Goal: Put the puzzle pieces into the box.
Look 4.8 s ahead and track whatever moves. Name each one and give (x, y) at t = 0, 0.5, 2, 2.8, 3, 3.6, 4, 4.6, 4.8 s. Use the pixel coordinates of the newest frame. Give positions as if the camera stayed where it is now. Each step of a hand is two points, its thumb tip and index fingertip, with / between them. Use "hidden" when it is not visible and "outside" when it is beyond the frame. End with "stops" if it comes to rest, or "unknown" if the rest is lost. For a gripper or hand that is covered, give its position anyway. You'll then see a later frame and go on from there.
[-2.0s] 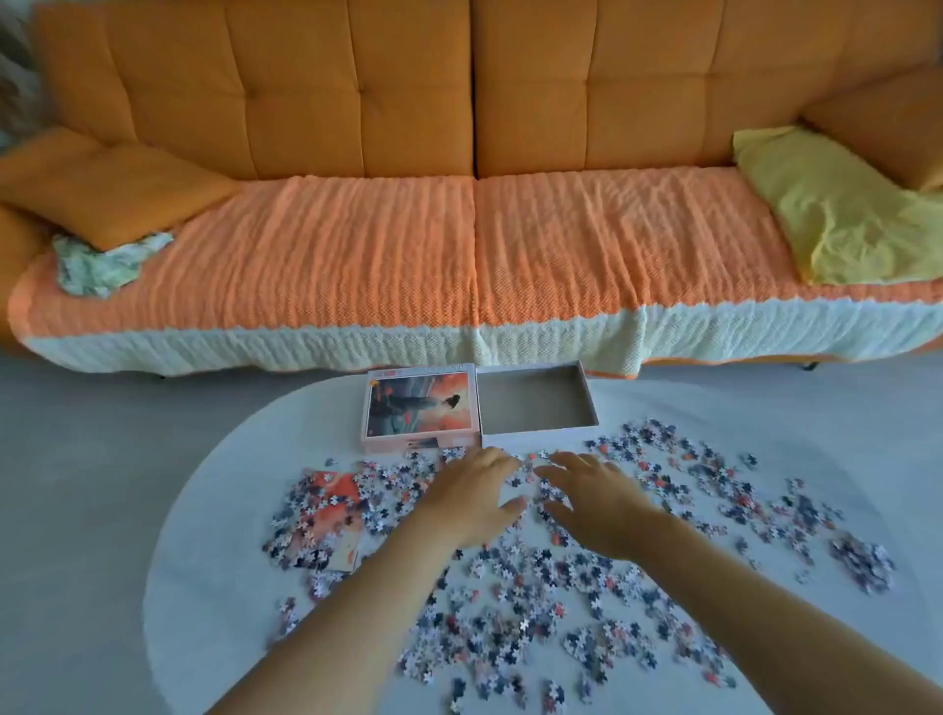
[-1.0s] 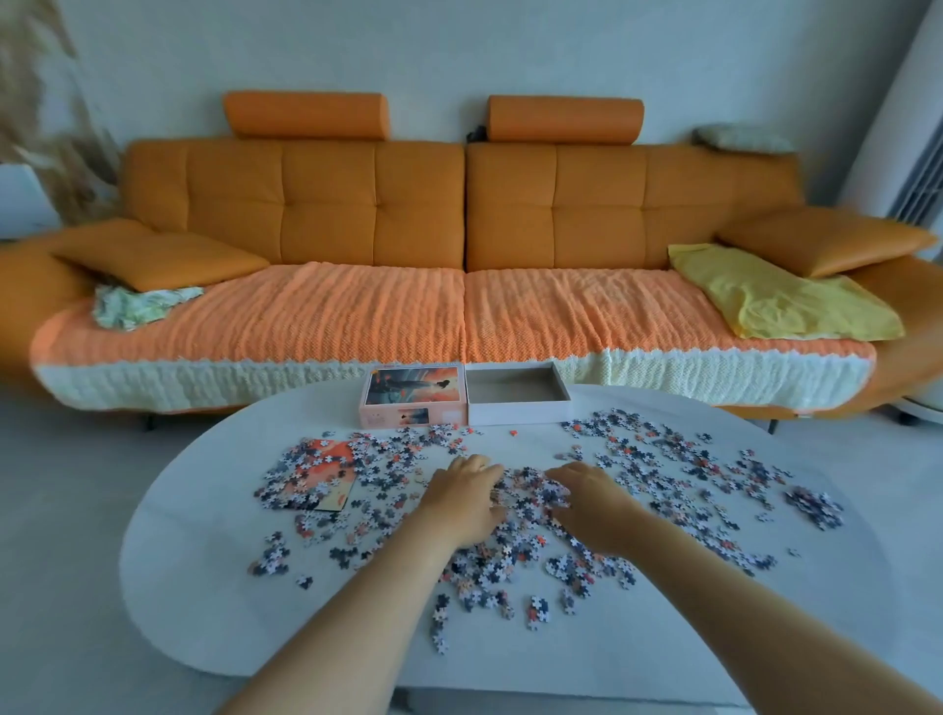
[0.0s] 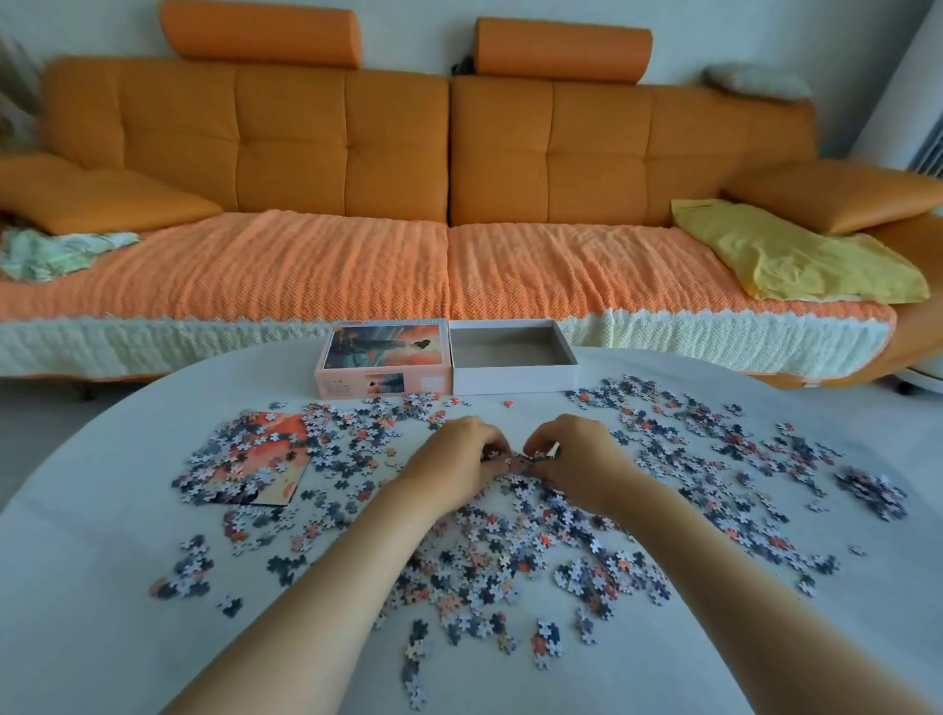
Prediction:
open white puzzle box tray: (513, 355) (513, 355) (509, 365) (523, 411) stops
handful of puzzle pieces: (517, 461) (508, 346) hidden hidden hidden hidden hidden hidden hidden
handful of puzzle pieces: hidden hidden hidden (531, 497) (528, 499) (529, 498) (532, 387) hidden hidden
left hand: (512, 456)/(511, 448) (491, 350)/(491, 346) (449, 395)/(451, 353) (530, 508)/(534, 462) (527, 505)/(534, 469) (520, 499)/(526, 488) (501, 391)/(510, 384) (518, 460)/(527, 448) (546, 516)/(546, 470)
right hand: (526, 466)/(524, 451) (542, 340)/(530, 339) (535, 394)/(506, 367) (538, 500)/(521, 465) (529, 511)/(515, 472) (540, 502)/(524, 492) (563, 385)/(555, 380) (559, 435)/(541, 436) (576, 490)/(547, 462)

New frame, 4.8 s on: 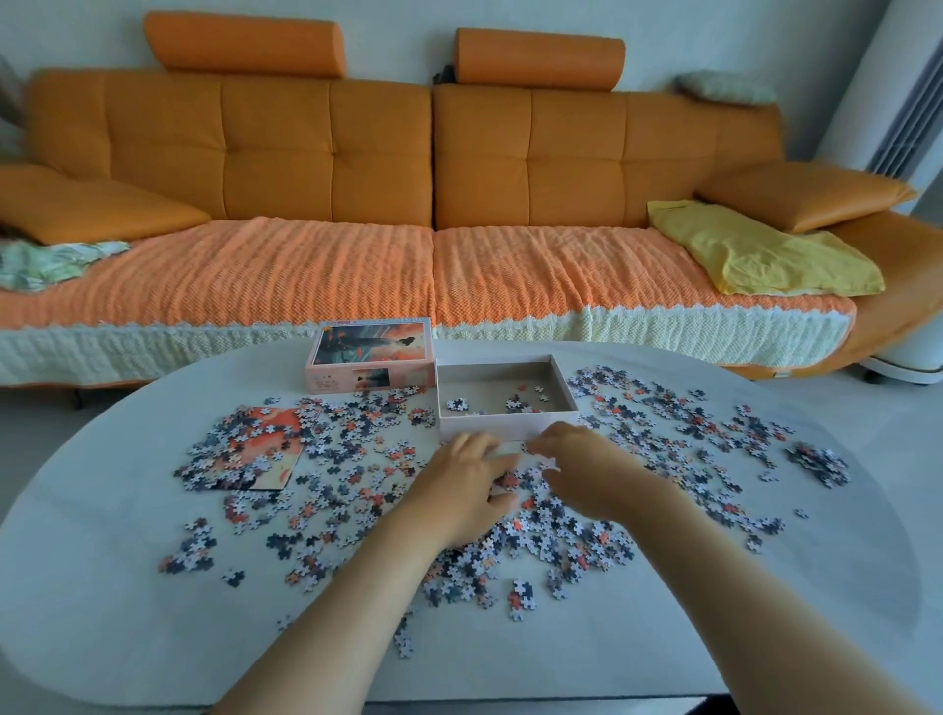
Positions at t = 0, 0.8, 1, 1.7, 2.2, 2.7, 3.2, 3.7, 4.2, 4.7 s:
handful of puzzle pieces: (528, 481) (509, 483) (500, 477) (492, 378) hidden hidden hidden hidden hidden hidden
handful of puzzle pieces: hidden hidden hidden hidden hidden hidden (484, 512) (478, 495) (467, 471) (488, 412)
left hand: (521, 489)/(522, 451) (498, 484)/(494, 441) (489, 485)/(490, 450) (467, 385)/(476, 376) (479, 408)/(484, 392) (469, 453)/(475, 437) (485, 512)/(484, 466) (473, 500)/(472, 458) (462, 479)/(470, 471) (467, 404)/(479, 391)
right hand: (549, 467)/(523, 443) (519, 503)/(529, 442) (501, 504)/(501, 466) (521, 377)/(510, 376) (521, 404)/(507, 403) (515, 430)/(493, 428) (497, 502)/(484, 468) (470, 514)/(474, 470) (498, 476)/(480, 474) (510, 405)/(504, 414)

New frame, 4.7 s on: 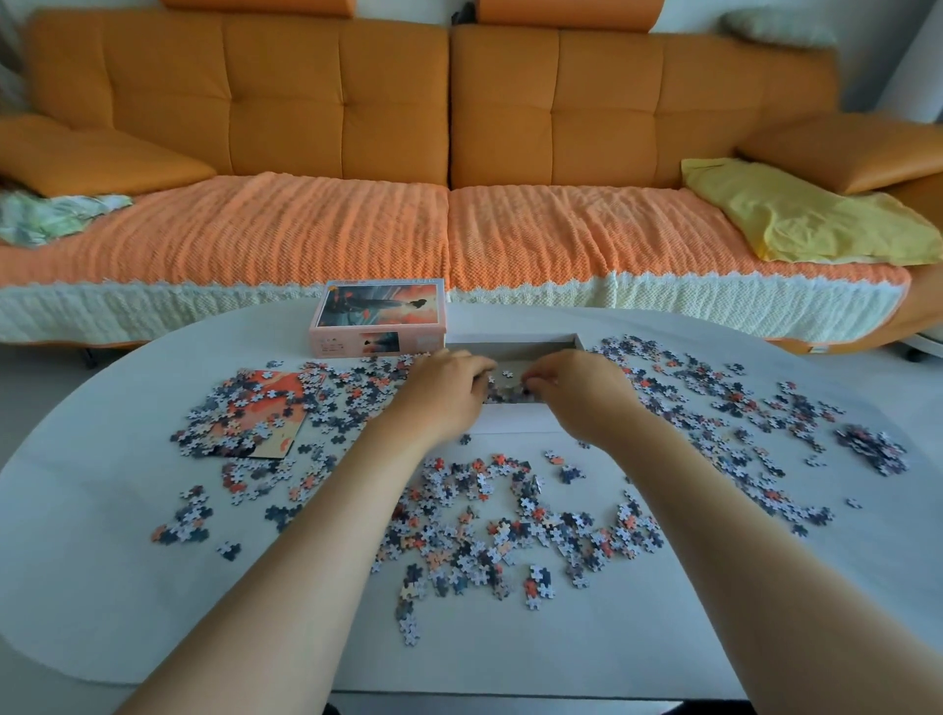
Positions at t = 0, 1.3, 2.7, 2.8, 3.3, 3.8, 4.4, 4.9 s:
handful of puzzle pieces: hidden (439, 476) (457, 452) (471, 422) (519, 372) hidden hidden hidden
handful of puzzle pieces: hidden hidden hidden hidden hidden (483, 471) (485, 491) (474, 470)
left hand: (483, 372)/(496, 358) (440, 494)/(427, 418) (456, 466)/(462, 447) (467, 435)/(471, 424) (513, 376)/(513, 358) (471, 455)/(478, 422) (476, 507)/(473, 438) (468, 488)/(471, 439)
right hand: (530, 375)/(523, 385) (431, 500)/(442, 450) (481, 454)/(470, 450) (491, 427)/(486, 423) (560, 370)/(531, 362) (490, 477)/(479, 436) (528, 554)/(523, 463) (470, 502)/(484, 445)

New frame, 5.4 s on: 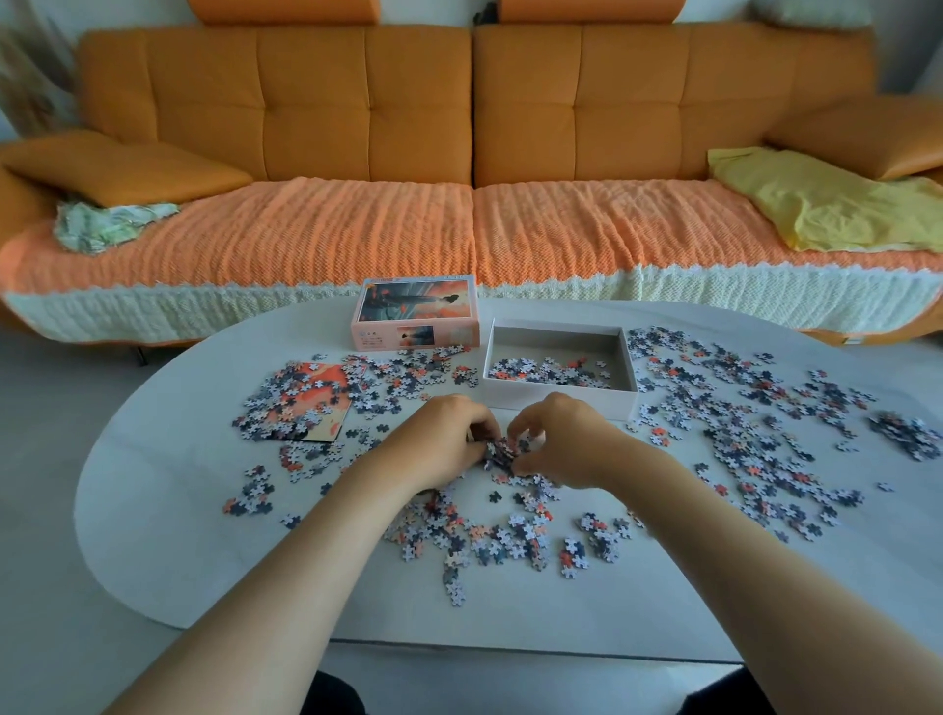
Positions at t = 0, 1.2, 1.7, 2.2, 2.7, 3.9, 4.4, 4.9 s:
handful of puzzle pieces: (502, 447) (546, 366) hidden hidden hidden hidden hidden hidden
handful of puzzle pieces: hidden hidden hidden (467, 467) (460, 469) (507, 380) (545, 365) hidden
left hand: (482, 443)/(500, 438) (535, 368)/(531, 383) (516, 458)/(515, 413) (440, 444)/(414, 389) (443, 483)/(433, 416) (521, 390)/(522, 377) (541, 361)/(542, 347) (531, 405)/(539, 400)
right hand: (508, 465)/(505, 439) (547, 383)/(546, 395) (530, 452)/(529, 420) (490, 474)/(479, 429) (489, 483)/(479, 440) (526, 388)/(523, 386) (558, 364)/(548, 378) (581, 391)/(553, 404)

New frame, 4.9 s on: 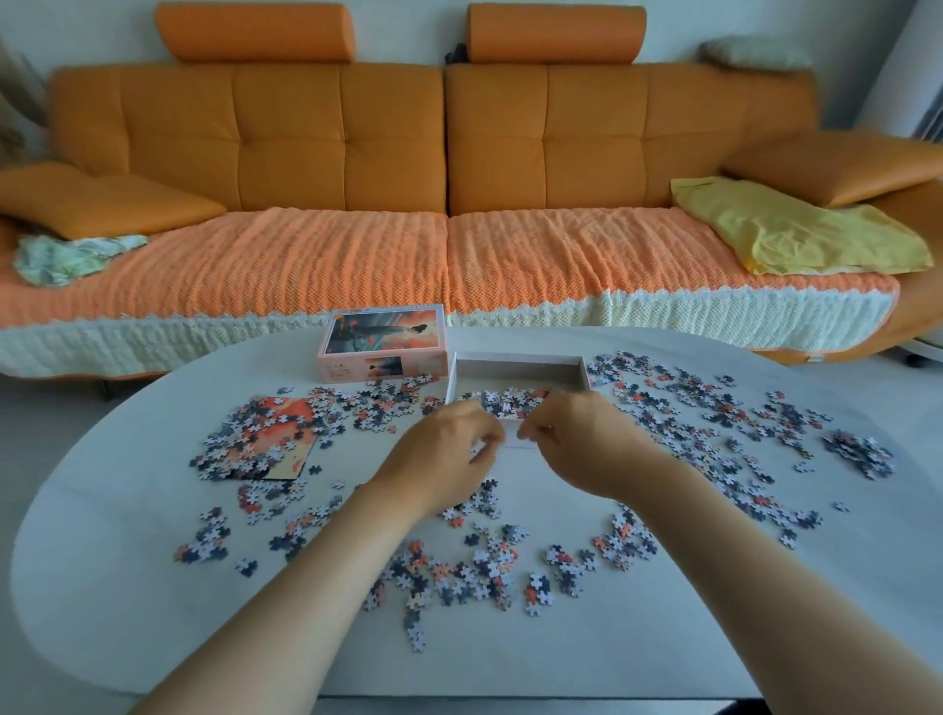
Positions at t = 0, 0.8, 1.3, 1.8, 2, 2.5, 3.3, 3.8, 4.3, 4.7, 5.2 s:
handful of puzzle pieces: hidden (502, 512) (504, 510) (485, 481) (484, 436) (505, 388) hidden hidden hidden hidden hidden
handful of puzzle pieces: hidden hidden hidden hidden hidden hidden hidden hidden hidden (630, 492) (559, 492)
left hand: (495, 437)/(504, 431) (526, 532)/(513, 474) (492, 538)/(482, 457) (491, 498)/(493, 475) (492, 446)/(493, 436) (485, 383)/(507, 371) (502, 425)/(499, 412) (526, 422)/(534, 391) (603, 508)/(610, 441) (623, 519)/(620, 457) (560, 519)/(556, 450)
right hand: (544, 421)/(518, 434) (597, 561)/(604, 489) (521, 537)/(535, 460) (497, 494)/(500, 488) (502, 444)/(494, 444) (529, 386)/(508, 373) (516, 421)/(522, 413) (576, 381)/(559, 357) (617, 475)/(591, 440) (642, 497)/(655, 452) (578, 492)/(565, 444)

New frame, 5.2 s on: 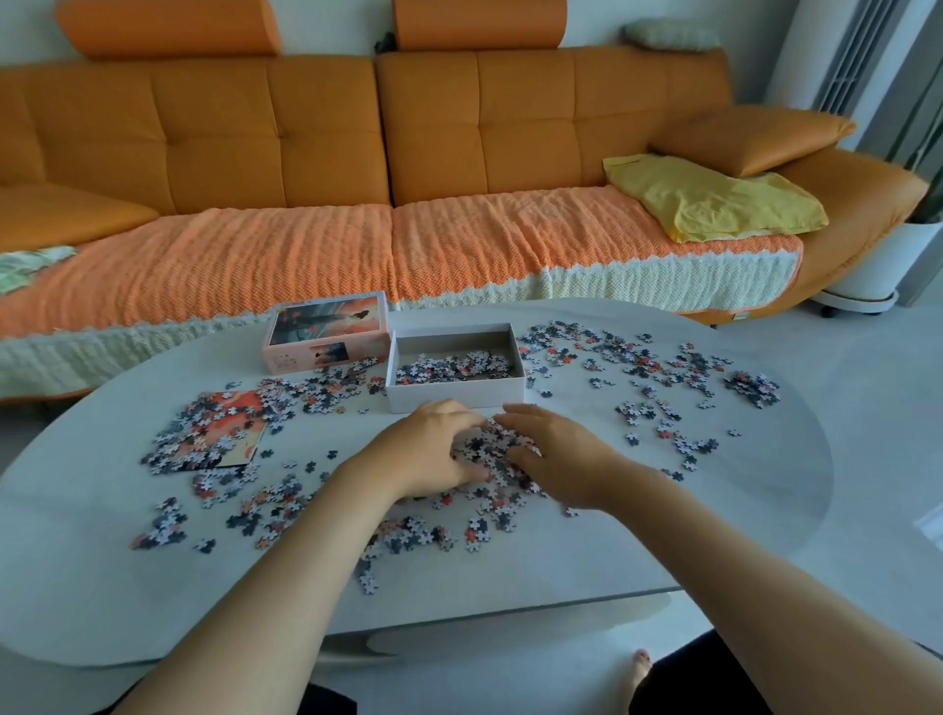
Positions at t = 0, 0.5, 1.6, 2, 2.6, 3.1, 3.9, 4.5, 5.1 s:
handful of puzzle pieces: (492, 445) (478, 440) (453, 364) hidden hidden hidden hidden hidden hidden
handful of puzzle pieces: hidden hidden hidden (464, 454) (471, 459) (455, 453) (436, 360) (449, 360) hidden
left hand: (494, 468)/(490, 410) (470, 450)/(476, 428) (432, 361)/(442, 355) (465, 468)/(451, 419) (446, 464)/(455, 437) (456, 474)/(456, 431) (430, 368)/(429, 363) (438, 361)/(441, 360) (452, 472)/(454, 429)
right hand: (507, 443)/(496, 403) (479, 456)/(473, 429) (471, 349)/(459, 357) (476, 446)/(451, 435) (495, 468)/(483, 431) (452, 478)/(460, 437) (456, 362)/(445, 359) (465, 351)/(442, 355) (488, 431)/(458, 429)

